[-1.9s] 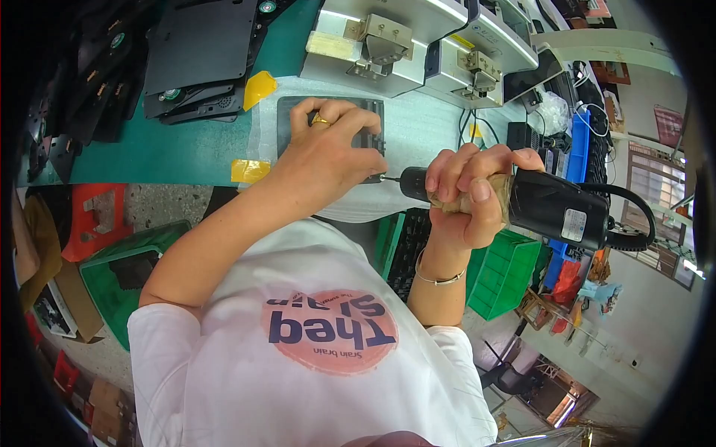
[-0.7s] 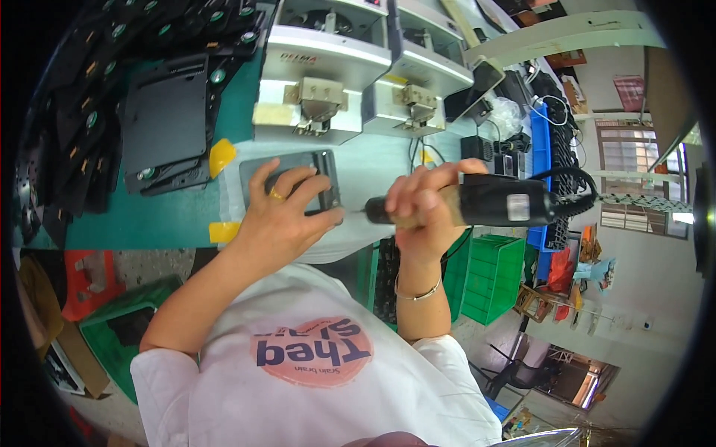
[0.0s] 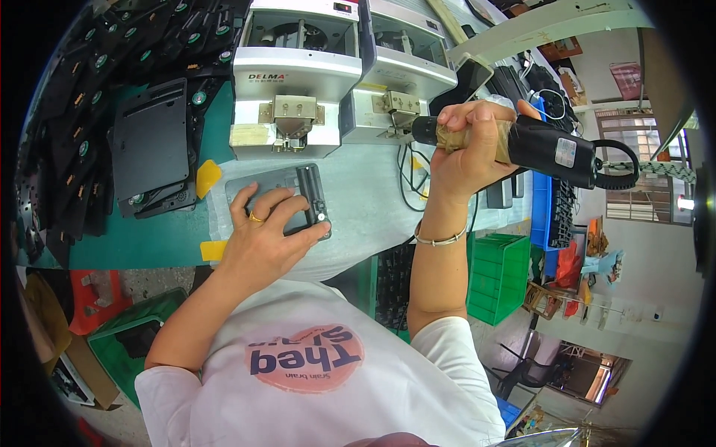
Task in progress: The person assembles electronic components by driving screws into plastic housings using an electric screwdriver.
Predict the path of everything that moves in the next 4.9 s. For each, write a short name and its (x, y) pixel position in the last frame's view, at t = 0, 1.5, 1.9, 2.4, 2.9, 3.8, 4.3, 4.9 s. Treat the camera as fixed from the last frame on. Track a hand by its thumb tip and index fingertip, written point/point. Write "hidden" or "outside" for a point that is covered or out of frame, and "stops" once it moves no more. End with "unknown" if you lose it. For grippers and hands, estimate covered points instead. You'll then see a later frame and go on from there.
black electric screwdriver with taped grip: (512, 143) (425, 223) (394, 231) (377, 234) (354, 214) (352, 239) (524, 165) (504, 131)
left hand: (308, 244)/(324, 232) (278, 255)/(280, 244) (279, 249)/(285, 245) stops
right hand: (477, 106)/(522, 100) (390, 222)/(431, 156) (330, 230)/(377, 177) (313, 234)/(354, 180) (277, 226)/(302, 157) (283, 232)/(319, 199) (500, 126)/(544, 122) (459, 103)/(505, 79)

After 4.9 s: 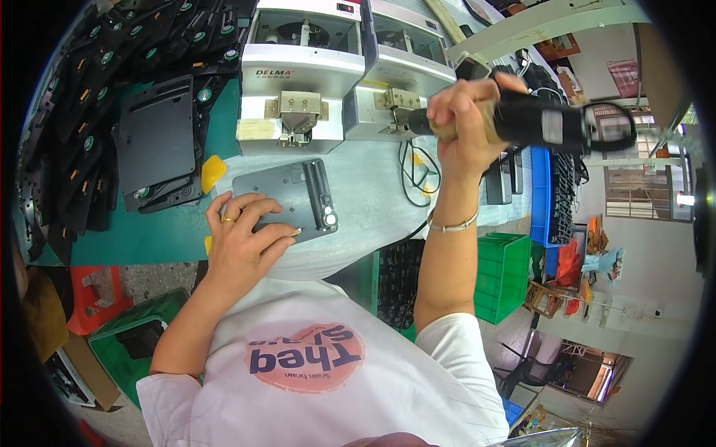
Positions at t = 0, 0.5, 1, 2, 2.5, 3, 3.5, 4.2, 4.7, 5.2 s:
black electric screwdriver with taped grip: (501, 122) (469, 166) (363, 226) (336, 244) (467, 220) (476, 227) (456, 204) (447, 205) (454, 207) (449, 210)
black plastic housing plate: (284, 202) (284, 202) (284, 202) (284, 202) (287, 204) (261, 238) (149, 122) (161, 122) (150, 145) (150, 145)
left hand: (287, 244)/(286, 237) (287, 248)/(285, 196) (292, 246)/(284, 193) (293, 249)/(288, 194) (284, 247)/(293, 185) (271, 293)/(244, 212) (183, 150)/(131, 116) (200, 150)/(145, 121) unknown
right hand: (457, 96)/(500, 72) (452, 149)/(483, 100) (303, 219)/(347, 165) (284, 233)/(334, 204) (453, 203)/(490, 168) (472, 209)/(492, 189) (438, 189)/(465, 165) (425, 190)/(451, 169) (432, 189)/(459, 169) (450, 189)/(471, 165)

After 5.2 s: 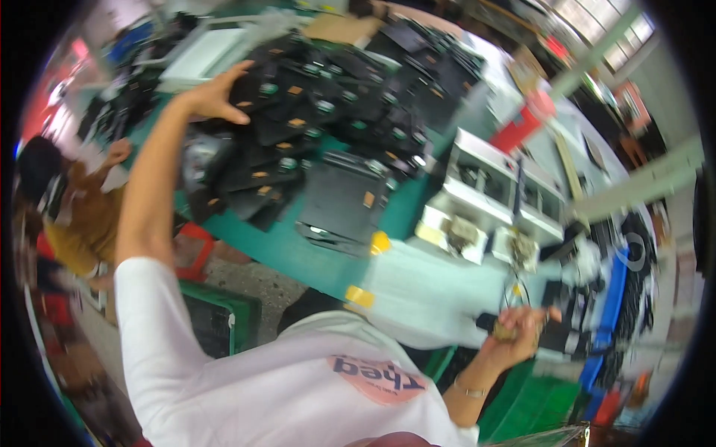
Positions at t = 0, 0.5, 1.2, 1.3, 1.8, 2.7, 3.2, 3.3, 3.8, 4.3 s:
black electric screwdriver with taped grip: (526, 332) (550, 282) (535, 258) (516, 242) (520, 216) (511, 313) (509, 307) (509, 308) (496, 324) (518, 307)
black plastic housing plate: (253, 87) (261, 90) (367, 286) (391, 316) (405, 294) (406, 286) stops
left hand: (240, 122)/(251, 61) (243, 118)/(249, 52) (336, 329)/(377, 256) (370, 350)/(415, 295) (395, 328)/(425, 277) (409, 334)/(430, 319) (410, 331)/(427, 319) stops
right hand: (532, 318)/(552, 304) (536, 262)/(567, 244) (500, 238)/(536, 214) (471, 231)/(506, 200) (485, 210)/(508, 176) (486, 303)/(518, 274) (484, 298)/(514, 268) (484, 298)/(514, 270) (463, 307)/(504, 297) (497, 295)/(533, 273)

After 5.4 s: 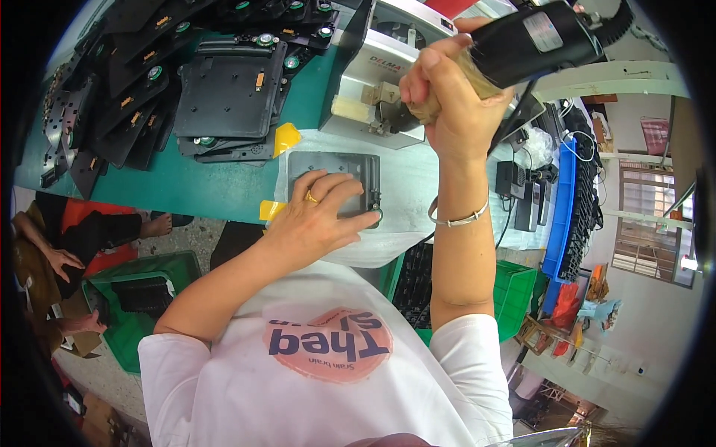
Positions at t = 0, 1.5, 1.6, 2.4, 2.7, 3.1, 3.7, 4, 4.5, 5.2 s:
black electric screwdriver with taped grip: (481, 69) (489, 242) (493, 244) (515, 262) (513, 263) (514, 268) (494, 238) (484, 234) (475, 238) (468, 256)
left hand: (350, 242)/(371, 220) (351, 239)/(370, 217) (360, 241)/(379, 217) (370, 241)/(368, 230) (371, 246)/(367, 233) (371, 249)/(365, 235) (361, 239)/(372, 217) (359, 234)/(371, 219) stops
right hand: (424, 56)/(456, 23) (454, 233)/(503, 198) (464, 234)/(510, 201) (493, 260)/(541, 220) (491, 267)/(538, 224) (493, 274)/(540, 231) (464, 229)/(507, 193) (452, 223)/(492, 188) (434, 227)/(482, 191) (419, 236)/(474, 216)

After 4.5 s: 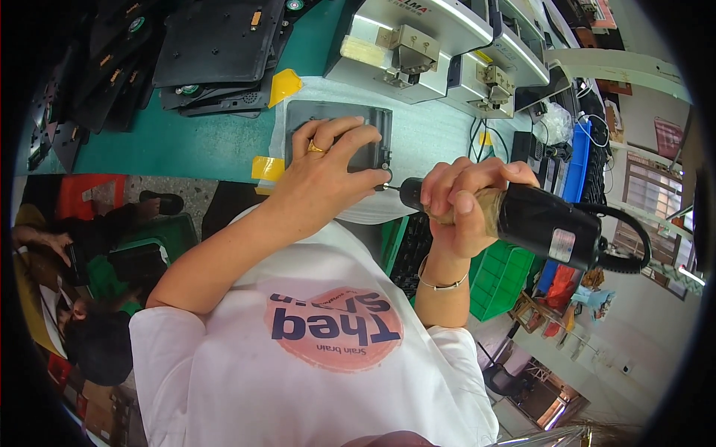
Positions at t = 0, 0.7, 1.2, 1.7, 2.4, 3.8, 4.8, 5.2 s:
black electric screwdriver with taped grip: (503, 215) (495, 235) (507, 190) (594, 171) (585, 148) (499, 194) (441, 183) (451, 193)
left hand: (365, 195)/(380, 182) (362, 195)/(378, 183) (366, 190)/(379, 179) (362, 193)/(376, 184) (358, 192)/(374, 183) (319, 203)/(335, 182) (318, 196)/(329, 187) (321, 192)/(333, 182)
right hand: (459, 198)/(514, 161) (440, 206)/(503, 189) (466, 156)/(517, 142) (584, 129)/(614, 140) (570, 106)/(601, 113) (451, 178)/(511, 128) (351, 170)/(435, 88) (365, 163)/(423, 140)

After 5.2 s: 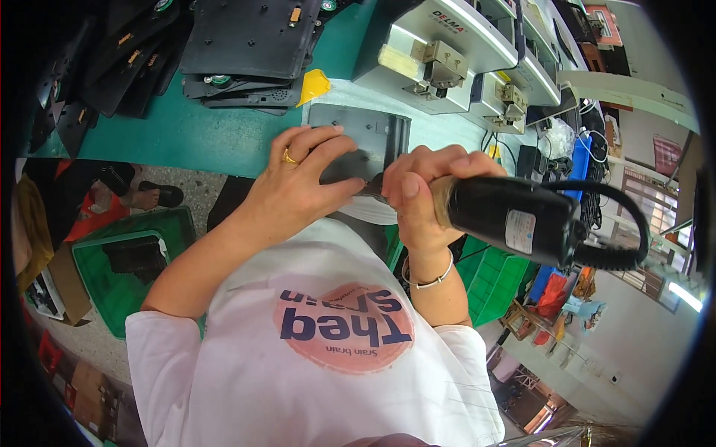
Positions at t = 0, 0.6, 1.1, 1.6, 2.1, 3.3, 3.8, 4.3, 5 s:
black electric screwdriver with taped grip: (472, 208) (586, 205) (586, 182) (590, 176) (589, 164) (478, 207) (464, 207) (456, 217) (560, 253)
black plastic housing plate: (356, 148) (356, 148) (356, 148) (356, 148) (356, 148) (356, 148) (356, 148) (356, 148) (368, 176)
right hand: (392, 174)/(450, 158) (585, 169)/(610, 181) (584, 148)/(605, 155) (580, 139)/(606, 144) (577, 127)/(602, 132) (418, 179)/(481, 146) (396, 173)/(468, 132) (386, 174)/(448, 168) (570, 236)/(584, 227)

